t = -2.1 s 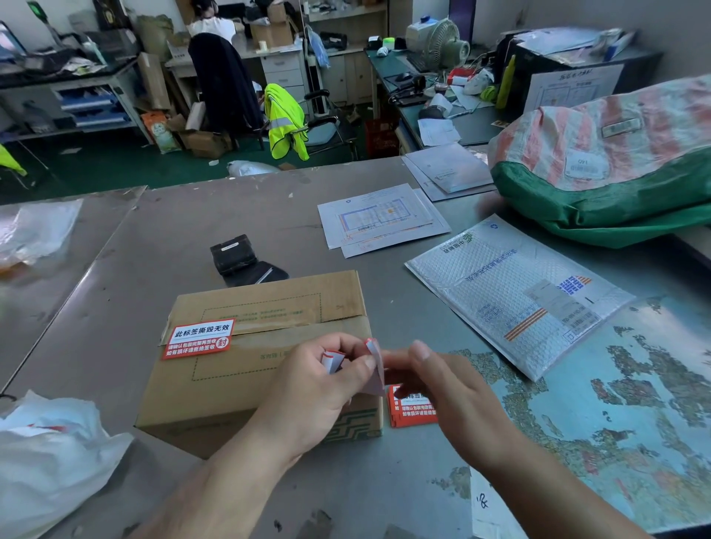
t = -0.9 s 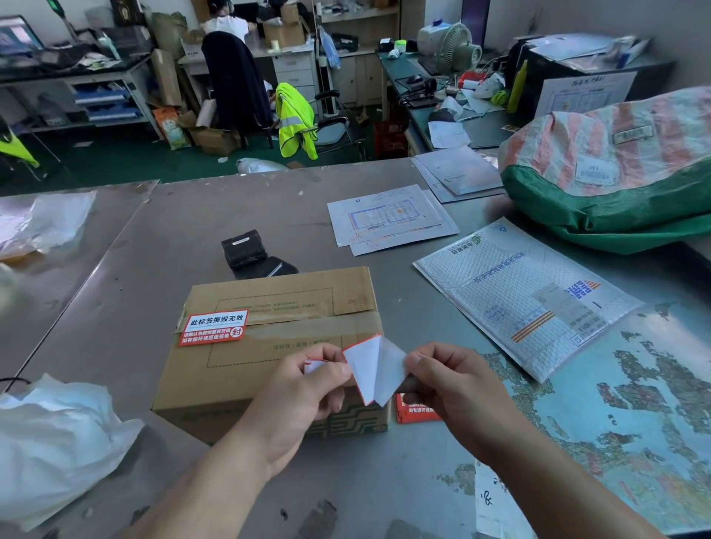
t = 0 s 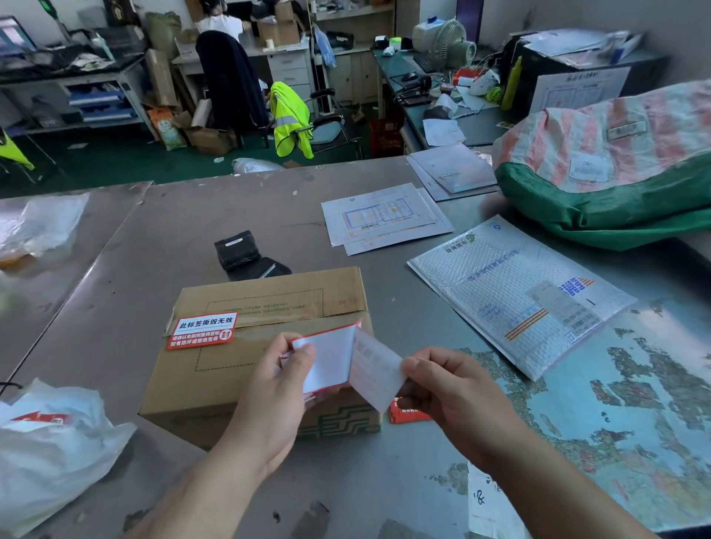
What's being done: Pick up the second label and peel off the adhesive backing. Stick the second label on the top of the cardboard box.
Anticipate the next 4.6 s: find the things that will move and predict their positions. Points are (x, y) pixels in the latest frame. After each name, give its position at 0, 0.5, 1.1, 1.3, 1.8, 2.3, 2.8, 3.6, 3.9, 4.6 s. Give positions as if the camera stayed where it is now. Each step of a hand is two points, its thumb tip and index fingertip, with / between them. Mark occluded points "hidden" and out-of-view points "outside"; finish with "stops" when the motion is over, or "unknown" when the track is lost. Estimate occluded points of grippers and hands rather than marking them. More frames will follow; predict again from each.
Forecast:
red and white seal label: (377, 370) (378, 360) (334, 358) (306, 358) (239, 356) (149, 330) (169, 332) (267, 316) (265, 317) (262, 320)
white label backing paper: (324, 360) (263, 369) (235, 399) (202, 381) (181, 388) (138, 387) (95, 386) (179, 330) (196, 329) hidden
left hand: (313, 345)/(322, 350) (276, 357)/(279, 332) (246, 364)/(264, 349) (255, 367)/(248, 349) (216, 371)/(212, 369) (130, 340)/(133, 354) (126, 347)/(151, 351) (198, 320)/(200, 325) (213, 323)/(210, 321) (227, 322)/(232, 312)
right hand: (403, 365)/(404, 386) (411, 356)/(417, 370) (360, 347)/(356, 359) (331, 347)/(324, 359) (262, 342)/(253, 357) (198, 348)/(188, 367) (208, 333)/(197, 356) (292, 308)/(292, 323) stops

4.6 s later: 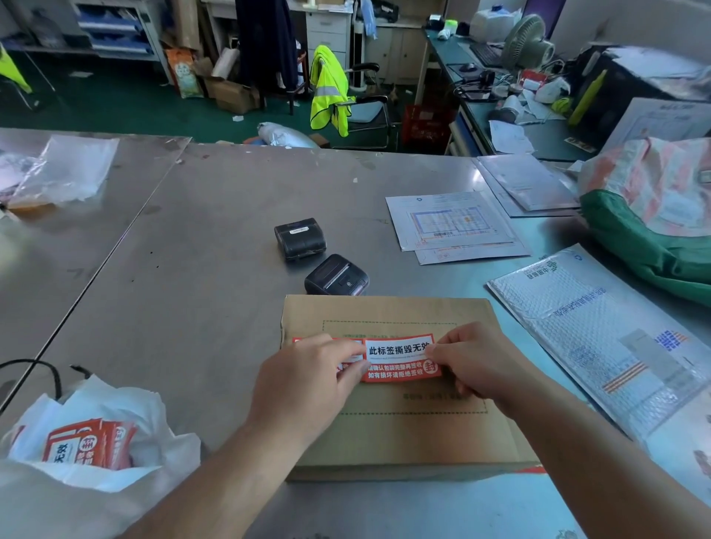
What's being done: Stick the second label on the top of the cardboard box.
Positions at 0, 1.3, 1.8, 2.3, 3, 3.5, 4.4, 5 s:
left hand: (367, 359)/(365, 344) (384, 339)/(362, 348) (390, 367)/(363, 346) (398, 340)/(358, 341) (319, 359)/(269, 356) (327, 362)/(281, 356) (382, 371)/(335, 368) (437, 387)/(411, 386)
right hand: (427, 346)/(433, 366) (421, 332)/(452, 353) (415, 374)/(458, 367) (419, 340)/(455, 358) (417, 364)/(453, 364) (413, 357)/(452, 370) (421, 359)/(455, 366) (532, 377)/(546, 422)

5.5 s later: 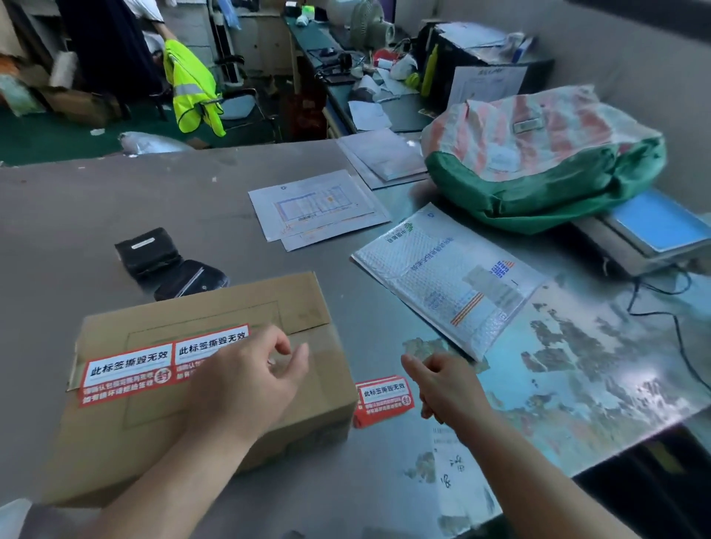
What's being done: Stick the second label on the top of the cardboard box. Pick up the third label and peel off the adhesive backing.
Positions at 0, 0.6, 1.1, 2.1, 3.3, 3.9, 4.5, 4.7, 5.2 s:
red and white seal label: (384, 396) (386, 392) (396, 390) (335, 356) (301, 363) (291, 380) (281, 400) (270, 405) (200, 419)
white label backing paper: hidden (277, 356) (277, 358) (263, 368) (247, 379) (237, 398) (230, 412) (216, 417) (114, 444)
left hand: (307, 349)/(283, 364) (300, 348)/(288, 355) (298, 347)/(287, 354) (304, 349)/(296, 363) (299, 345)/(300, 357) (278, 385)/(289, 377) (272, 416)/(282, 391) (258, 414)/(270, 388) (169, 437)/(202, 417)
right hand: (405, 354)/(418, 384) (388, 390)/(414, 405) (406, 379)/(407, 396) (358, 341)/(363, 359) (329, 375)/(305, 361) (322, 383)/(293, 374) (308, 411)/(274, 395) (294, 415)/(263, 401) (229, 420)/(207, 411)

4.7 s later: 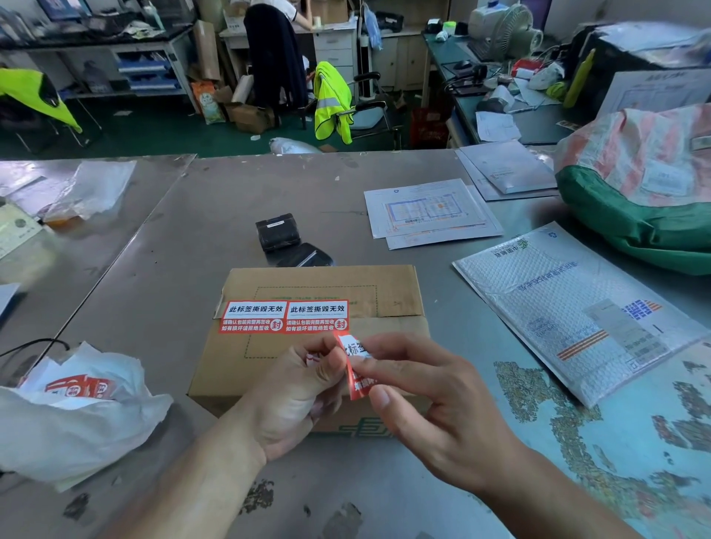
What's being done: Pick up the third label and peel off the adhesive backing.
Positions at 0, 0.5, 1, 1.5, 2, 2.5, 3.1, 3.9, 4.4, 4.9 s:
red and white seal label: (357, 363) (301, 357) (242, 367) (229, 360) (248, 359) (239, 358) (243, 382) (243, 396) (271, 370) (228, 390)
white label backing paper: (313, 359) (243, 353) (191, 361) (188, 358) (216, 358) (216, 365) (205, 380) (197, 392) (229, 364) (196, 383)
left hand: (349, 362)/(358, 354) (281, 357)/(303, 356) (225, 363)/(240, 368) (219, 355)/(241, 356) (254, 357)/(248, 367) (252, 357)/(264, 356) (242, 378)/(249, 384) (236, 391)/(232, 401) (201, 369)/(245, 356) (171, 343)/(251, 347)
right hand: (377, 376)/(352, 359) (322, 366)/(306, 355) (252, 373)/(243, 363) (236, 355)/(236, 363) (243, 356)/(260, 377) (252, 353)/(230, 354) (266, 345)/(238, 368) (245, 376)/(238, 392) (295, 363)/(280, 389) (252, 374)/(243, 402)

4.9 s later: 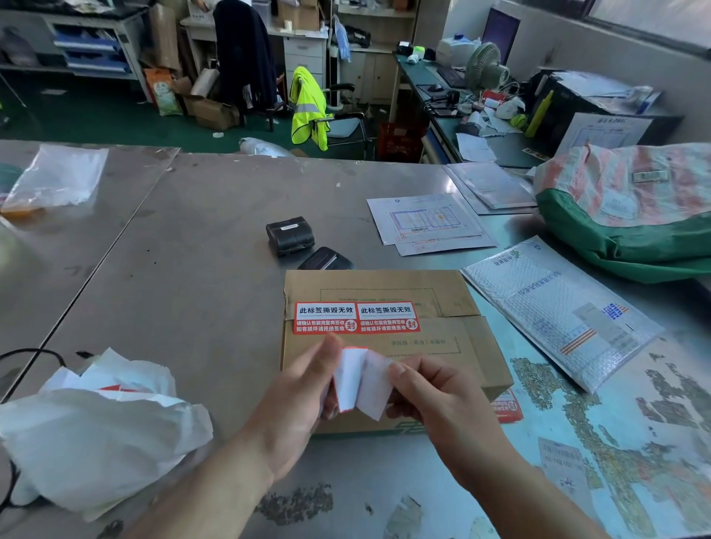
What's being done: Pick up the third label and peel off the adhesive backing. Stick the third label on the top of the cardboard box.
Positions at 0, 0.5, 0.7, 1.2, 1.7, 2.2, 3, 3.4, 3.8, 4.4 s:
red and white seal label: (375, 385) (377, 365) (384, 353) (407, 353) (398, 352) (403, 348) (381, 349) (348, 313) (365, 313) (436, 293)
white label backing paper: (348, 379) (321, 360) (308, 351) (284, 345) (288, 338) (314, 355) (322, 358) (343, 350) (363, 341) (392, 330)
left hand: (346, 339)/(375, 345) (330, 348)/(339, 330) (302, 344)/(312, 319) (311, 312)/(324, 318) (316, 315)/(334, 335) (368, 361)/(350, 349) (371, 345)/(362, 349) (346, 327)/(344, 331) (361, 329)/(363, 326) (439, 321)/(427, 311)
right hand: (392, 369)/(382, 397) (398, 357)/(397, 381) (413, 346)/(412, 364) (432, 344)/(424, 358) (424, 343)/(418, 361) (423, 341)/(423, 356) (415, 325)/(409, 344) (391, 351)/(384, 370) (407, 338)/(389, 348) (464, 301)/(468, 321)

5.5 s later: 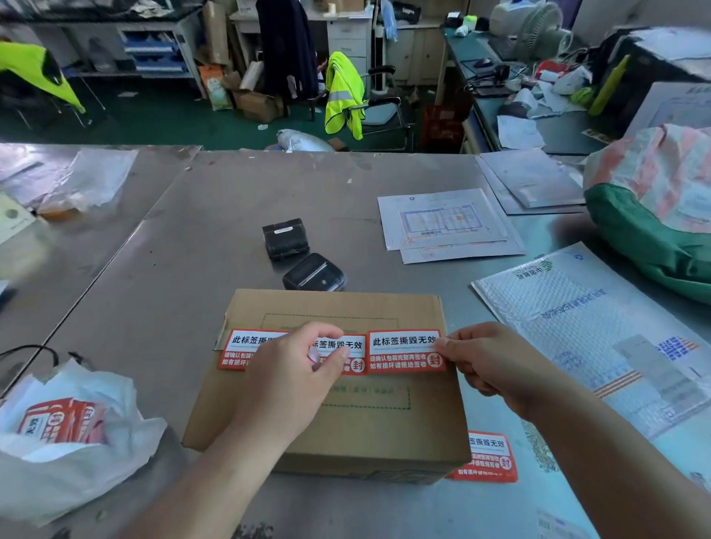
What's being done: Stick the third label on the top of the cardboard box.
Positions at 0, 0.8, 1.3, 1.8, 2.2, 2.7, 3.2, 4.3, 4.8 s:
left hand: (346, 347)/(342, 341) (378, 360)/(370, 333) (378, 360)/(370, 338) (376, 348)/(370, 347) (406, 350)/(365, 350) (407, 370)/(367, 345) (387, 318)/(359, 322) (385, 338)/(347, 325) (374, 337)/(339, 352)
right hand: (433, 341)/(439, 366) (429, 340)/(435, 365) (426, 342)/(446, 369) (423, 345)/(450, 368) (422, 341)/(459, 362) (416, 358)/(455, 364) (421, 323)/(443, 357) (416, 367)/(450, 351) (421, 360)/(450, 353)

